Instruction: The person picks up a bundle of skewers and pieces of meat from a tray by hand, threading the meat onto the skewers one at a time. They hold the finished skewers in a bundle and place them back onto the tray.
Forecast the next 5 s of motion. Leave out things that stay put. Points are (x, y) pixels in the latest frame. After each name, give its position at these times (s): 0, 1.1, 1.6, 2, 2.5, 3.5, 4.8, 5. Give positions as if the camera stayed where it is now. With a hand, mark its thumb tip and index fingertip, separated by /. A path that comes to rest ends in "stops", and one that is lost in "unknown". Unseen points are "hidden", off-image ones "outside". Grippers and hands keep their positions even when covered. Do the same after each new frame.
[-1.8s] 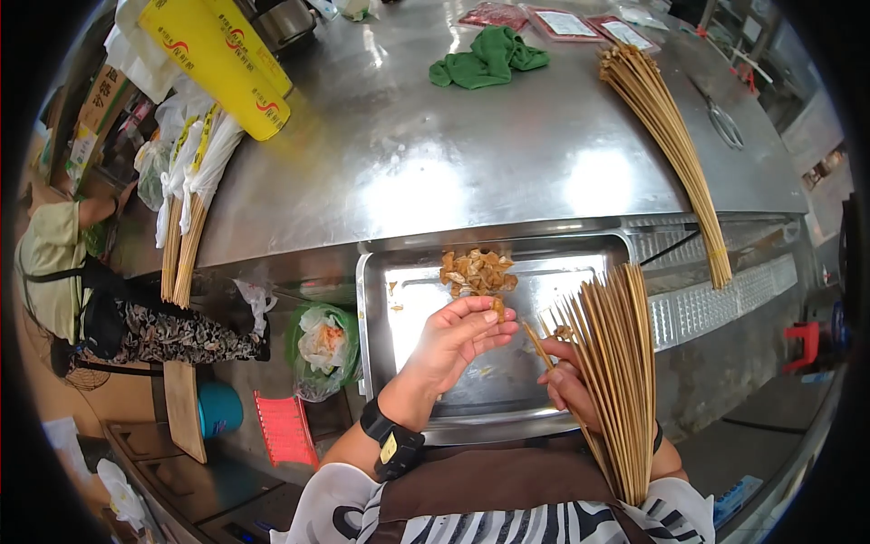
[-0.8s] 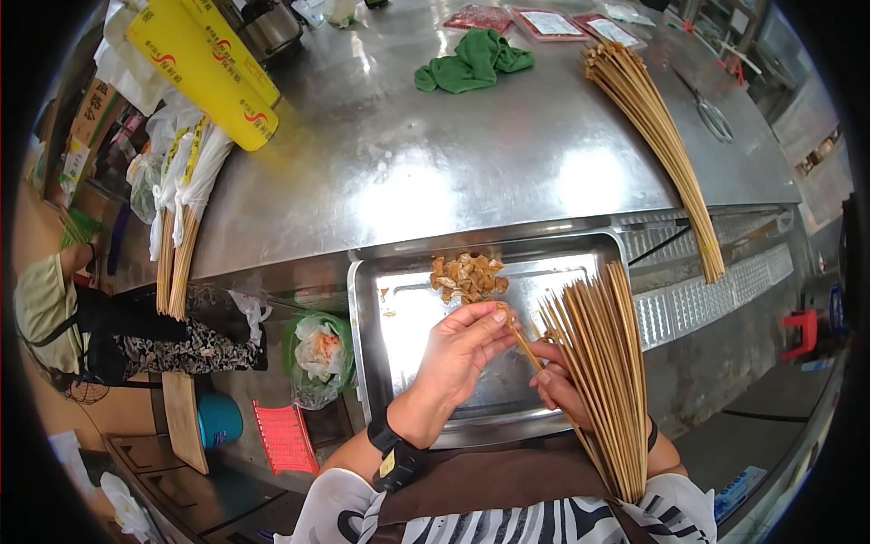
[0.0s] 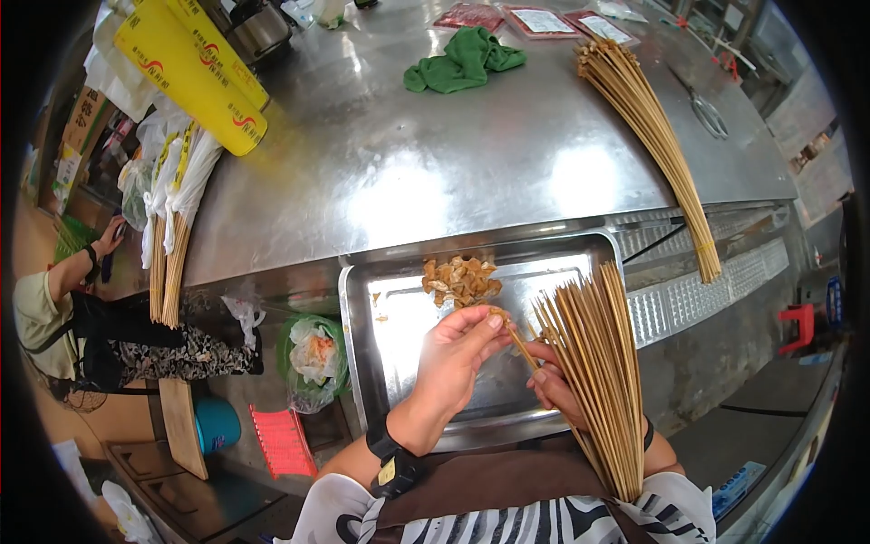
bamboo skewer: (561, 408) (560, 411) (561, 411) (562, 413) (565, 416) (585, 402) hidden hidden
small piece of meat: (500, 317) (505, 329) (512, 330) (521, 341) (523, 343) hidden hidden hidden
left hand: (492, 318)/(497, 311) (492, 320)/(504, 314) (498, 322)/(515, 324) (510, 336)/(523, 336) (523, 349)/(532, 354) (547, 331)/(546, 310) (458, 323)/(451, 307) (458, 324)/(454, 319)
right hand: (536, 377)/(524, 346) (537, 377)/(521, 346) (536, 378)/(522, 345) (539, 377)/(539, 358) (540, 376)/(543, 365) (539, 394)/(521, 387) (536, 376)/(534, 346) (540, 376)/(537, 350)

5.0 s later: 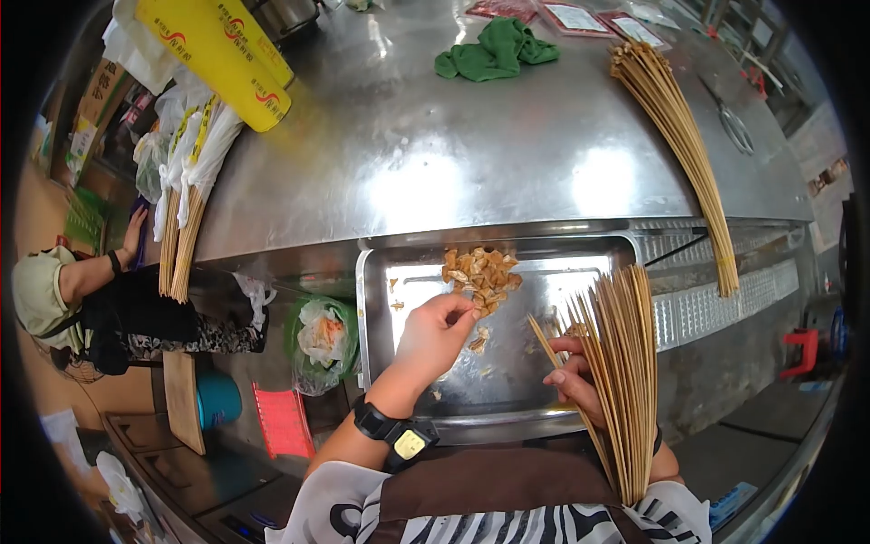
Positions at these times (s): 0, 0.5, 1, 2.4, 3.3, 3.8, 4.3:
small piece of meat: (477, 307) (499, 324) (504, 323) (508, 315) (512, 325) (525, 331) (522, 329)
left hand: (476, 317)/(472, 311) (493, 319)/(492, 311) (502, 329)/(505, 307) (502, 323)/(503, 306) (509, 331)/(512, 315) (520, 337)/(524, 324) (510, 321)/(518, 315)

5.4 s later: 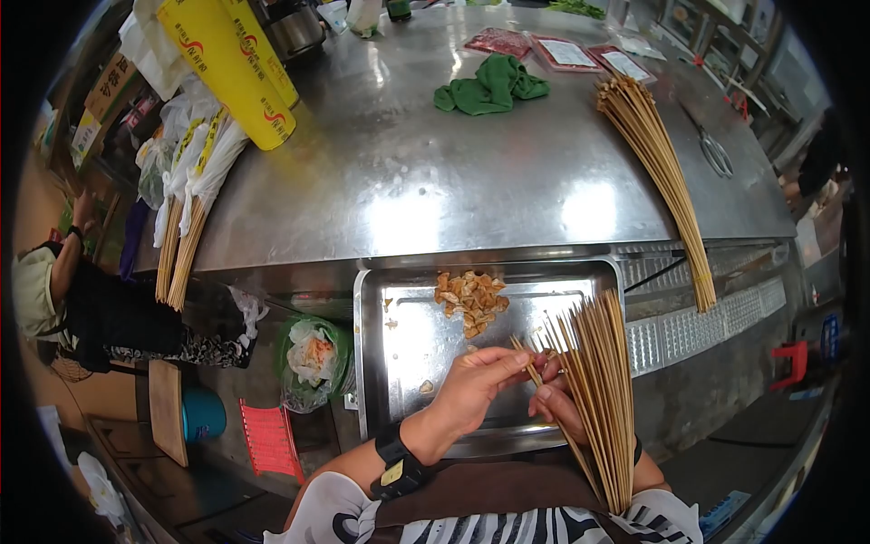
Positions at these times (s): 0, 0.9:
left hand: (518, 355)/(531, 357) (522, 343)/(520, 318)
right hand: (542, 390)/(546, 378) (540, 411)/(526, 409)

